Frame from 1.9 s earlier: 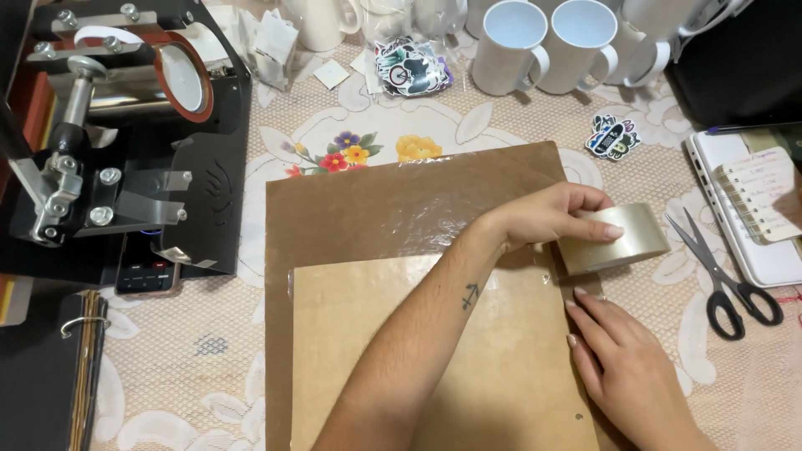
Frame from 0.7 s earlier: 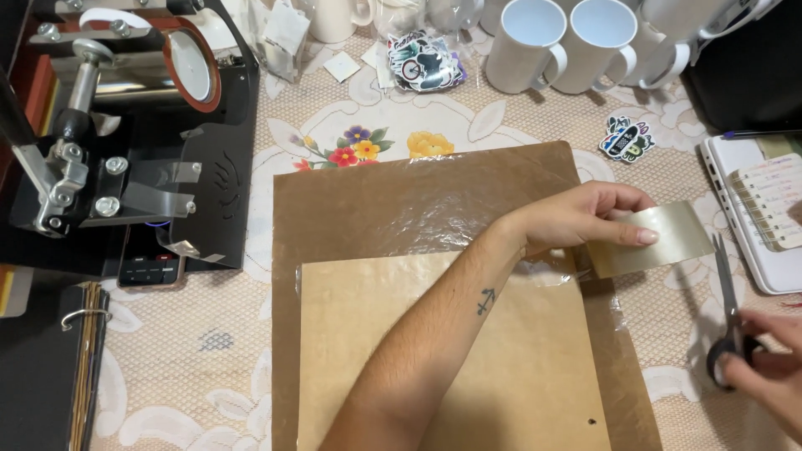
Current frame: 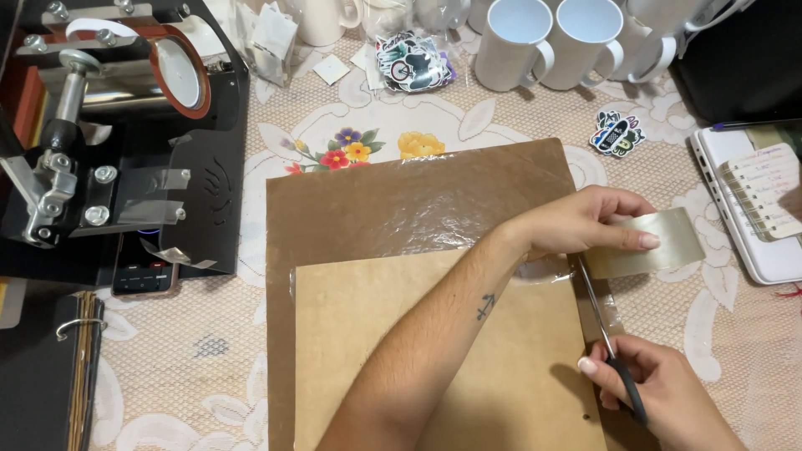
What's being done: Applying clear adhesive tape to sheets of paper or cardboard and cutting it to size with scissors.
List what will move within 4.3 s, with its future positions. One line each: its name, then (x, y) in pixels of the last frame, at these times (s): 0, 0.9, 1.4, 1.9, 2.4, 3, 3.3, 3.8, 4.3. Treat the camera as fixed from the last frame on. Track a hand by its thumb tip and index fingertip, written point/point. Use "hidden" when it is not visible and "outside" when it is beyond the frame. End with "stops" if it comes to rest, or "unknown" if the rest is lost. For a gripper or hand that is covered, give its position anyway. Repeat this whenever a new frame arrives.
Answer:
roll of clear tape: (647, 244) (649, 241) (671, 186) (620, 77) (628, 67) (637, 232) (484, 309) (489, 357) (483, 365)
black-handled scissors: (609, 347) (603, 329) (642, 311) (670, 293) stops
left hand: (651, 244)/(665, 240) (652, 241)/(666, 235) (655, 192)/(671, 176) (599, 97)/(606, 57) (599, 94)/(607, 47) (610, 245)/(629, 222) (468, 312)/(474, 280) (387, 371)/(419, 328) (406, 369)/(409, 362)
right hand: (580, 362)/(593, 375) (574, 336)/(589, 348) (606, 327)/(635, 292) (560, 321)/(561, 268) (553, 283)/(621, 229) (648, 327)/(675, 143) (514, 349)/(510, 296) (497, 382)/(526, 384) (524, 380)/(516, 377)

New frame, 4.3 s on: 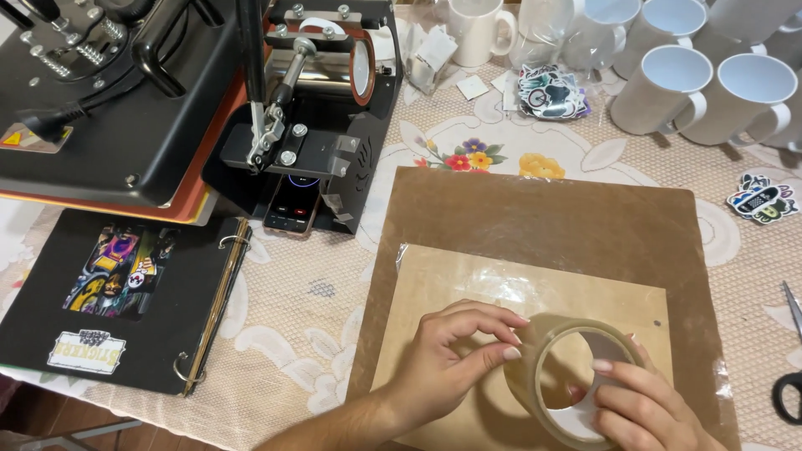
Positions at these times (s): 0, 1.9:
roll of clear tape: (575, 380) (776, 395)
left hand: (515, 349)/(519, 343) (387, 297)/(385, 300)
right hand: (606, 418)/(597, 412) (787, 402)/outside

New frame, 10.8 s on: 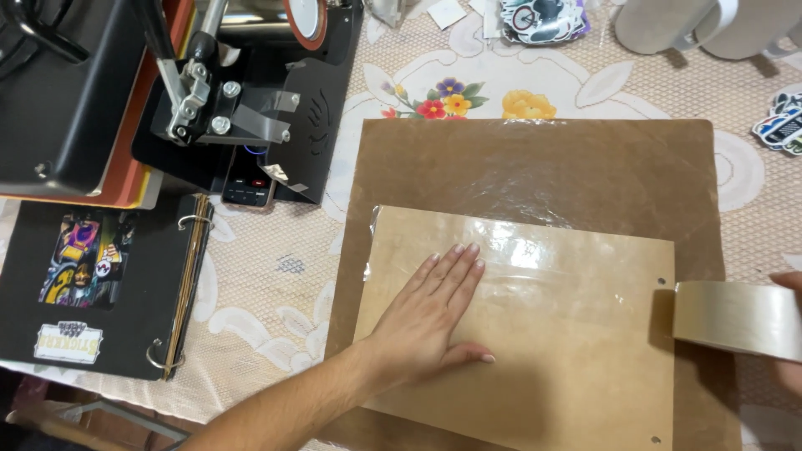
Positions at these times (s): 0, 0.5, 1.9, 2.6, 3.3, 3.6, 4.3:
roll of clear tape: (737, 318) (743, 334) (743, 334) (742, 327) outside outside outside
left hand: (492, 357)/(478, 264) (489, 373)/(487, 271) (480, 377)/(491, 286) (647, 347)/(667, 314) (796, 303)/outside (798, 269)/outside outside
right hand: (754, 313)/(781, 275) (606, 303)/(594, 194) (738, 380)/(736, 329) (793, 359)/outside (774, 347)/(795, 336) (731, 377)/(740, 350) outside

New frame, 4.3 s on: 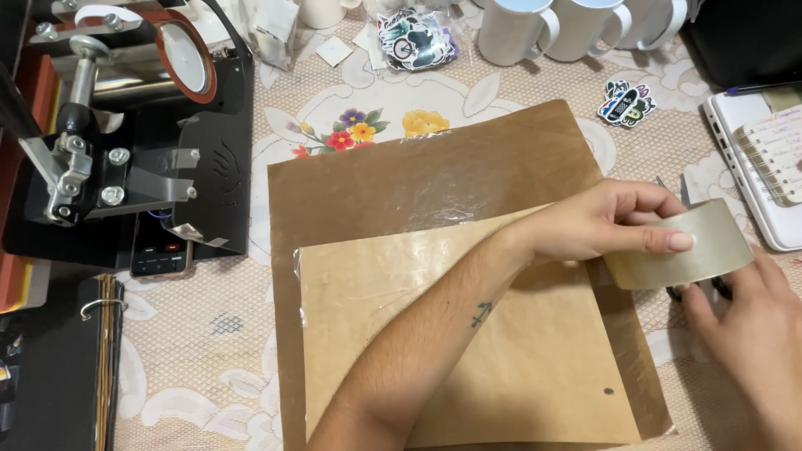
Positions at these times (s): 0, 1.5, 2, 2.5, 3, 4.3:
roll of clear tape: (682, 247) (688, 250) (690, 252) (697, 246) (723, 167) (536, 139)
black-handled scissors: (697, 257) (645, 372) (632, 342) (639, 340) (686, 297) (596, 350)
left hand: (681, 244)/(691, 238) (698, 239)/(713, 245) (698, 241)/(712, 250) (699, 234)/(715, 241) (682, 167)/(714, 146) (599, 253)/(581, 245)
right hand: (690, 283)/(718, 258) (624, 395)/(636, 396) (604, 350)/(617, 355) (601, 352)/(618, 355) (658, 325)/(679, 295) (467, 308)/(469, 252)

